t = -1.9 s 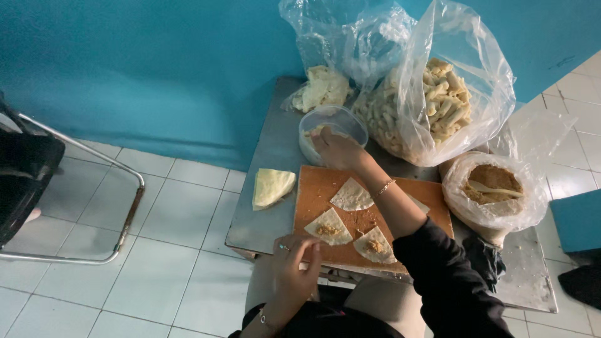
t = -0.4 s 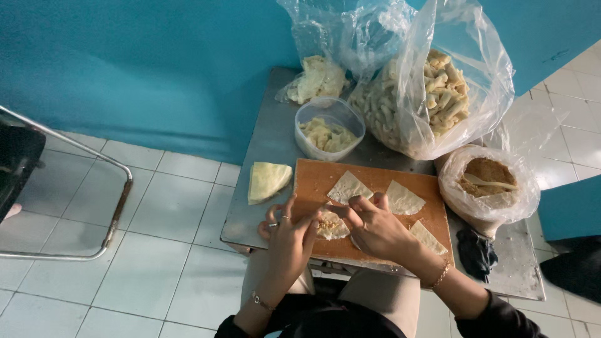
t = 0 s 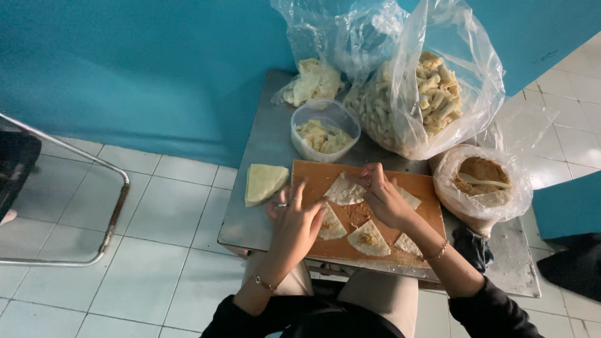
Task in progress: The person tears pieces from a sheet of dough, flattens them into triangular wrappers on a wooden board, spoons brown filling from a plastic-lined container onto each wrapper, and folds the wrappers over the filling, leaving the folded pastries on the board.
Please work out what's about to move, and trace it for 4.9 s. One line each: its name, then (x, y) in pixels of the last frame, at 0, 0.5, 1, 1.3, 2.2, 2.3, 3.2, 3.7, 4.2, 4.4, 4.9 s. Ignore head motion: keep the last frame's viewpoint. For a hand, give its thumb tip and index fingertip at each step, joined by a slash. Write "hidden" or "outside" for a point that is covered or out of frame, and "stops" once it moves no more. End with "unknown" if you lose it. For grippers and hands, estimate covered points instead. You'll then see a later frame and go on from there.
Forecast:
left hand: (324, 214)/(324, 204) (333, 201)/(330, 196) (331, 200)/(329, 198) (330, 210)/(334, 198) (354, 244)/(359, 233) (355, 243)/(359, 233) (346, 241)/(362, 227) (357, 254)/(376, 237) (389, 261)/(404, 246) (391, 257)/(405, 244) (361, 248)/(368, 235)
right hand: (366, 192)/(364, 171) (374, 197)/(356, 171) (372, 197)/(358, 178) (399, 225)/(398, 201) (399, 255)/(379, 237) (398, 254)/(379, 241) (399, 252)/(376, 234) (451, 242)/(443, 218) (442, 258)/(428, 231) (442, 256)/(424, 224) (446, 251)/(431, 232)

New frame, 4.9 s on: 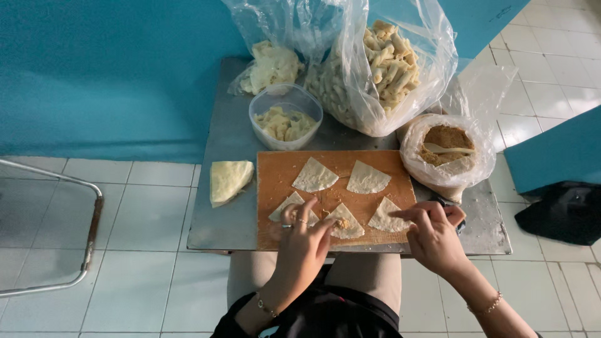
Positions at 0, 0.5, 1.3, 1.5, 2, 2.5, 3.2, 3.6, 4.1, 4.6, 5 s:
triangular dough wrapper with filling: (346, 223) (346, 223) (345, 223) (345, 223) (344, 222) (343, 216) (344, 218) (345, 214) stops
left hand: (330, 235)/(335, 221) (318, 231)/(314, 223) (330, 231)/(326, 227) (334, 230)/(330, 219) (332, 225)/(333, 210) (339, 239)/(350, 214) (341, 225)/(347, 208) (339, 221)/(341, 210) (330, 227)/(339, 217) (332, 216)/(342, 214) (336, 217)/(342, 215)
right hand: (414, 226)/(396, 210) (376, 232)/(349, 211) (406, 229)/(398, 217) (378, 233)/(382, 229) (356, 234)/(364, 229) (352, 235)/(362, 213) (349, 230)/(349, 206) (349, 220)/(354, 209) (349, 228)/(350, 218) (351, 219)/(353, 215) (350, 226)/(350, 218)

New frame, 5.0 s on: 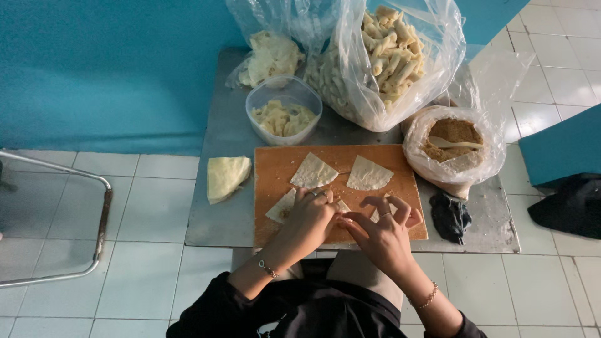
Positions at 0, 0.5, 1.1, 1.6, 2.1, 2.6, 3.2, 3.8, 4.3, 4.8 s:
left hand: (332, 217)/(339, 215) (337, 215)/(339, 208) (333, 212)/(337, 203) (327, 210)/(339, 196) (282, 206)/(279, 194) (269, 221)/(264, 218) (283, 211)/(282, 201) (276, 229)/(290, 202) (278, 220)/(285, 206) (285, 212)/(285, 200)
right hand: (347, 227)/(346, 218) (347, 221)/(348, 213) (348, 213)/(342, 204) (350, 210)/(342, 200) (401, 137)/(404, 129) (312, 230)/(318, 220) (302, 222)/(305, 208) (296, 216)/(295, 193) (291, 226)/(296, 193) (292, 214)/(297, 205)

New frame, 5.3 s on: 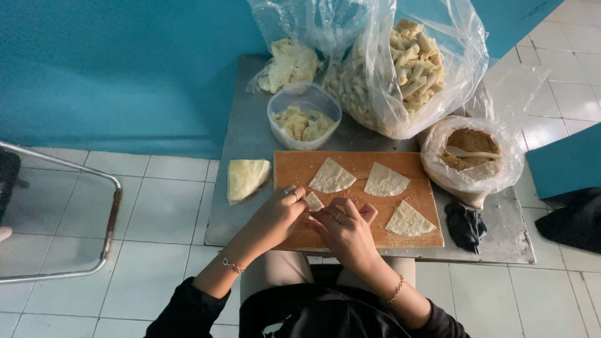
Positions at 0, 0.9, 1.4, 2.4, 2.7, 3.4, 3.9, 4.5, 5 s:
triangular dough wrapper with filling: (313, 204) (318, 200) (317, 199) (315, 192) (357, 181) hidden hidden hidden hidden
triangular dough wrapper: (332, 177) (332, 177) (332, 177) (332, 177) (332, 177) (340, 177) (359, 193) (341, 223) (342, 222)
left hand: (300, 216)/(303, 210) (304, 211)/(305, 206) (305, 213)/(308, 201) (306, 205)/(310, 193) (300, 183)/(304, 171) (332, 184)/(327, 182) (356, 190)/(350, 182) (327, 222)/(323, 213) (325, 222)/(322, 213)
right hand: (313, 226)/(314, 214) (320, 213)/(318, 208) (318, 217)/(318, 206) (320, 203)/(317, 190) (353, 177)/(354, 169) (477, 159)/(476, 155) (514, 167)/(519, 164) (493, 154)/(497, 149) (504, 169)/(506, 164)

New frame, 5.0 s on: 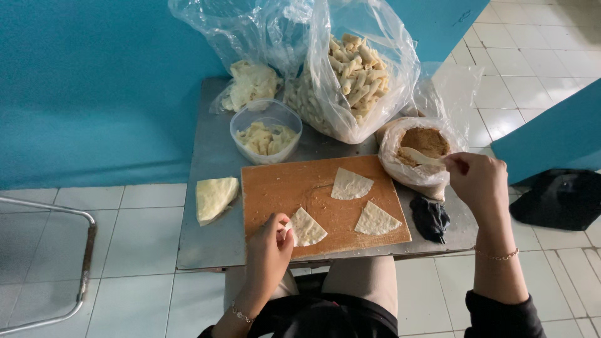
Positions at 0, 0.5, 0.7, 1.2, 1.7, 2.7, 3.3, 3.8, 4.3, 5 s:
pale plastic spoon: (424, 159) (438, 153) (423, 166) (320, 221) (318, 216) (319, 216) (320, 215) (388, 211) (397, 213) (384, 191)
left hand: (291, 231)/(286, 222) (287, 232)/(282, 222) (284, 234)/(281, 223) (282, 247)/(296, 223) (286, 244)/(292, 227) (288, 249)/(300, 227) (292, 247)/(303, 230) (353, 243)/(363, 228) (368, 235)/(385, 217) (349, 229)/(353, 213)
right hand: (449, 162)/(450, 157) (468, 160)/(468, 157) (454, 173)/(452, 171) (342, 211)/(340, 208) (340, 206)/(337, 202) (345, 207)/(338, 205) (347, 206)/(343, 202) (418, 212)/(416, 208) (426, 214)/(423, 210) (415, 193)/(411, 188)

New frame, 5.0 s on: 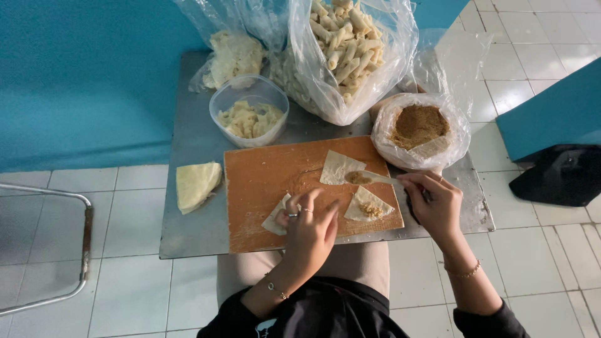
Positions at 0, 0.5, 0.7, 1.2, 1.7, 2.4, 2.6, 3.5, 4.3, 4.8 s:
pale plastic spoon: (374, 178) (357, 163) (358, 161) (357, 162) (358, 161) (418, 132) (406, 135) stops
left hand: (336, 220)/(339, 203) (308, 217)/(305, 215) (297, 214)/(293, 212) (290, 214)/(288, 212) (291, 214)/(289, 212) (267, 229)/(254, 218) (269, 229)/(261, 224) (275, 239)/(283, 213) (279, 222)/(282, 216) (276, 220)/(276, 217)
right hand: (407, 180)/(403, 175) (391, 168)/(384, 161) (392, 166)/(385, 161) (390, 166)/(384, 160) (387, 166)/(382, 161) (444, 159)/(449, 148) (330, 223)/(331, 210) (290, 234)/(293, 208) (293, 221)/(289, 212) (290, 217)/(286, 210)

